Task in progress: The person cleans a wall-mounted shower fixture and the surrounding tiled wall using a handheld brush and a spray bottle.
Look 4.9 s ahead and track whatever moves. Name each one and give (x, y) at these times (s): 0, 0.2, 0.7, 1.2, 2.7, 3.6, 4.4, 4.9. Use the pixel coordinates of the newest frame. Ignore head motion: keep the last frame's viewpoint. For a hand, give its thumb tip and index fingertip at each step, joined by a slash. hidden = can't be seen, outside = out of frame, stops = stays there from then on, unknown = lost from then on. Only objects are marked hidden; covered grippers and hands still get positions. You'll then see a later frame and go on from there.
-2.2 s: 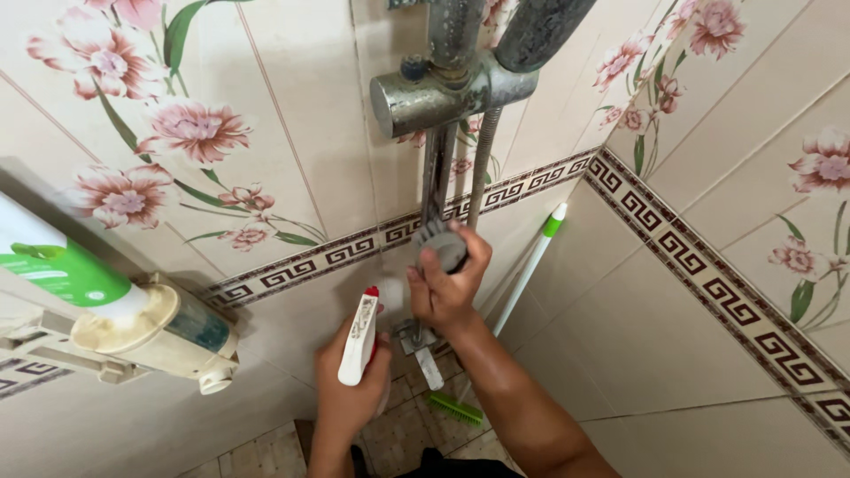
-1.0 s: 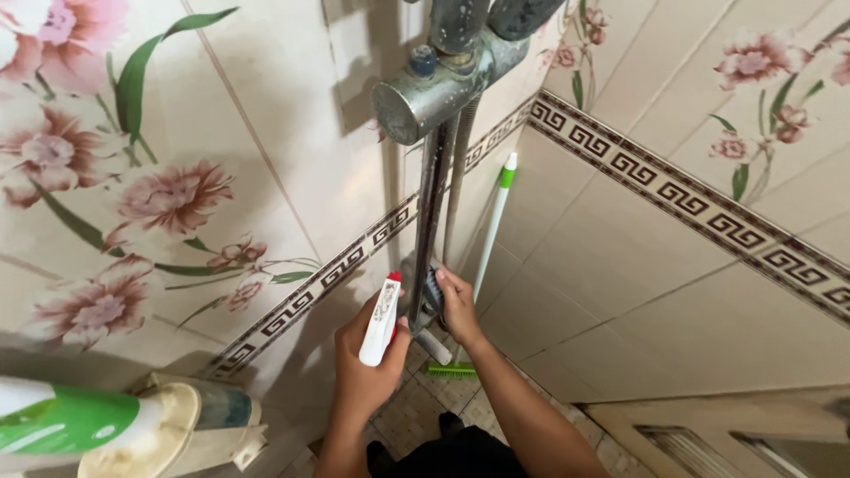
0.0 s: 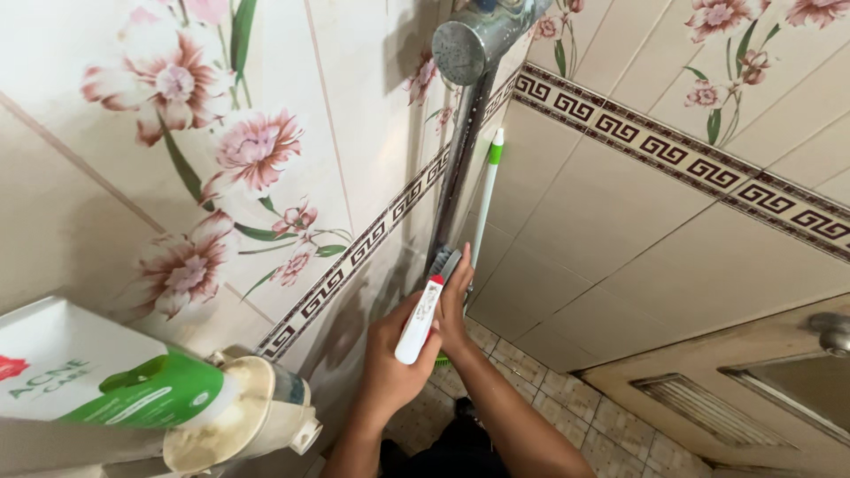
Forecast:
spray bottle with white head and red nozzle: (420, 321) (409, 330) (392, 339) (422, 320) (528, 146) (446, 219) (421, 239) (408, 279)
gray handheld scrub brush: (449, 266) (443, 273) (445, 224) (458, 294) (620, 32) (579, 15) (521, 97) (506, 145)
left hand: (435, 330)/(435, 295) (425, 336)/(425, 303) (410, 339)/(404, 300) (441, 320)/(436, 281) (562, 155)/(554, 104) (483, 214)/(464, 167) (456, 232)/(438, 188) (438, 276)/(420, 236)
right hand: (425, 288)/(471, 247) (421, 290)/(466, 253) (429, 244)/(478, 210) (416, 300)/(451, 258) (583, 70)/outside (529, 54)/outside (485, 138)/(529, 80) (470, 176)/(512, 136)

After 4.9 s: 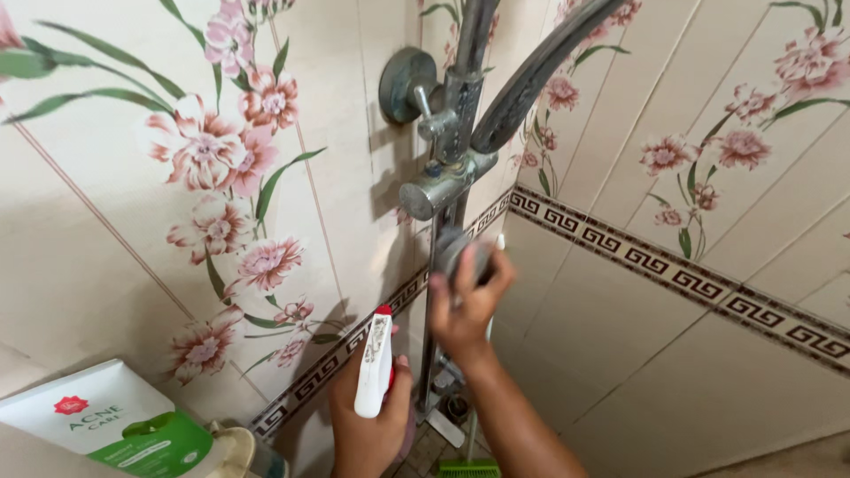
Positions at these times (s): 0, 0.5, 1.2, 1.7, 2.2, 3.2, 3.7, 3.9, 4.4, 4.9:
spray bottle with white head and red nozzle: (376, 364) (376, 376) (374, 396) (389, 389) (403, 399) (417, 415) (407, 425) stops
gray handheld scrub brush: (460, 256) (442, 351) (427, 323) (457, 292) (451, 362) (454, 349) (447, 365) (456, 336) (449, 386) (471, 390)
left hand: (401, 363)/(388, 328) (398, 377)/(396, 348) (393, 395)/(390, 366) (408, 387)/(402, 358) (421, 397)/(411, 369) (427, 428)/(421, 401) (418, 436)/(414, 403) (420, 432)/(418, 400) (421, 432)/(418, 403) (424, 438)/(422, 418)
right hand: (435, 278)/(460, 251) (435, 357)/(454, 330) (405, 330)/(405, 332) (436, 312)/(460, 291) (450, 366)/(465, 336) (443, 365)/(444, 350) (430, 376)/(445, 352) (442, 350)/(460, 336) (439, 401)/(453, 368) (463, 402)/(470, 375)

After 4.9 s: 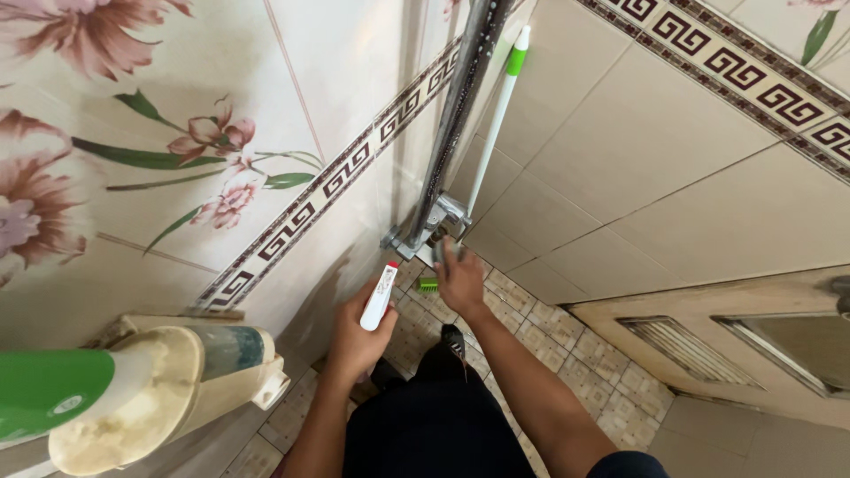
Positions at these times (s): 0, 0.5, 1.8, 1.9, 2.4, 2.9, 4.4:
spray bottle with white head and red nozzle: (379, 296) (402, 302) (415, 302) (412, 302) (395, 300) (399, 279) (384, 296)
gray handheld scrub brush: (445, 254) (460, 249) (446, 257) (442, 259) (390, 250) (435, 247) (454, 250)
left hand: (393, 309)/(391, 288) (413, 316)/(406, 287) (423, 314)/(419, 307) (422, 312)/(416, 302) (408, 310)/(397, 292) (407, 292)/(398, 277) (390, 309)/(386, 298)
right hand: (436, 267)/(445, 237) (450, 258)/(457, 231) (439, 274)/(439, 241) (437, 280)/(433, 245) (398, 268)/(372, 251) (435, 269)/(418, 243) (447, 262)/(459, 233)

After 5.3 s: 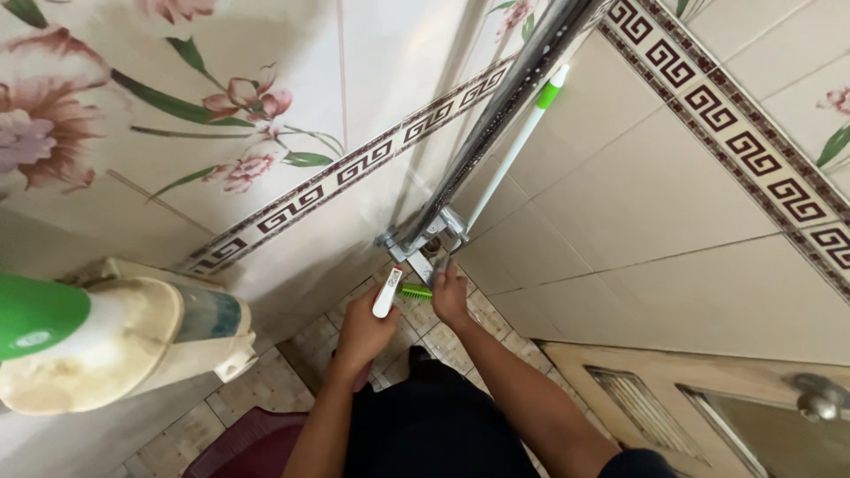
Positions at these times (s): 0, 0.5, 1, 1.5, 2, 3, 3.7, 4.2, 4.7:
spray bottle with white head and red nozzle: (386, 292) (403, 292) (429, 279) (439, 281) (423, 276) (404, 272) (392, 275) (379, 287) (377, 298)
gray handheld scrub brush: (441, 270) (440, 266) (449, 287) (445, 252) (432, 211) (418, 262) (429, 266) (421, 254) (443, 274)
left hand: (394, 308)/(392, 284) (414, 307)/(407, 284) (439, 292)/(432, 281) (448, 291)/(440, 271) (435, 288)/(427, 267) (412, 285)/(409, 264) (399, 289)/(397, 270) (384, 301)/(383, 279) (380, 312)/(381, 296)
right hand: (439, 268)/(449, 253) (438, 272)/(444, 251) (452, 277)/(451, 264) (443, 258)/(451, 232) (425, 230)/(425, 197) (421, 246)/(419, 238) (419, 275)/(432, 249) (414, 264)/(432, 239) (455, 258)/(443, 262)

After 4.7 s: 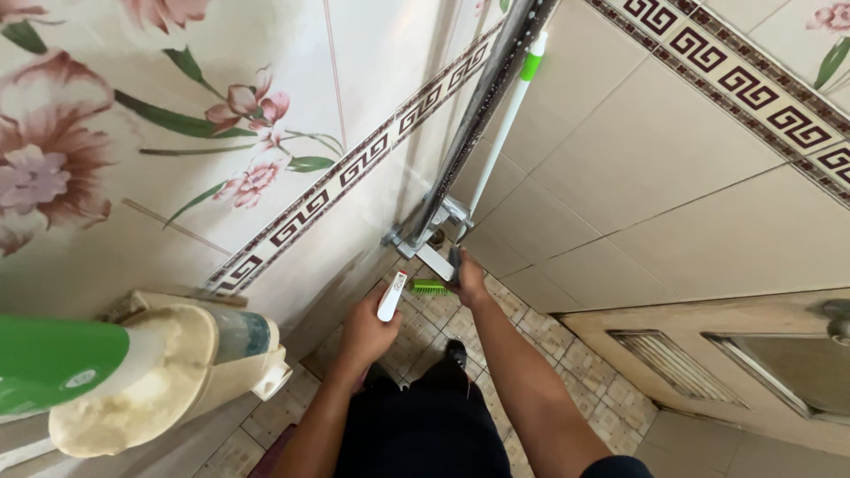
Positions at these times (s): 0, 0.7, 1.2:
spray bottle with white head and red nozzle: (392, 297) (446, 267) (468, 255)
gray handheld scrub brush: (454, 266) (461, 299) (490, 260)
left hand: (397, 311)/(395, 295) (453, 278)/(451, 265) (477, 268)/(469, 259)
right hand: (464, 248)/(452, 254) (470, 283)/(460, 286) (492, 249)/(490, 240)

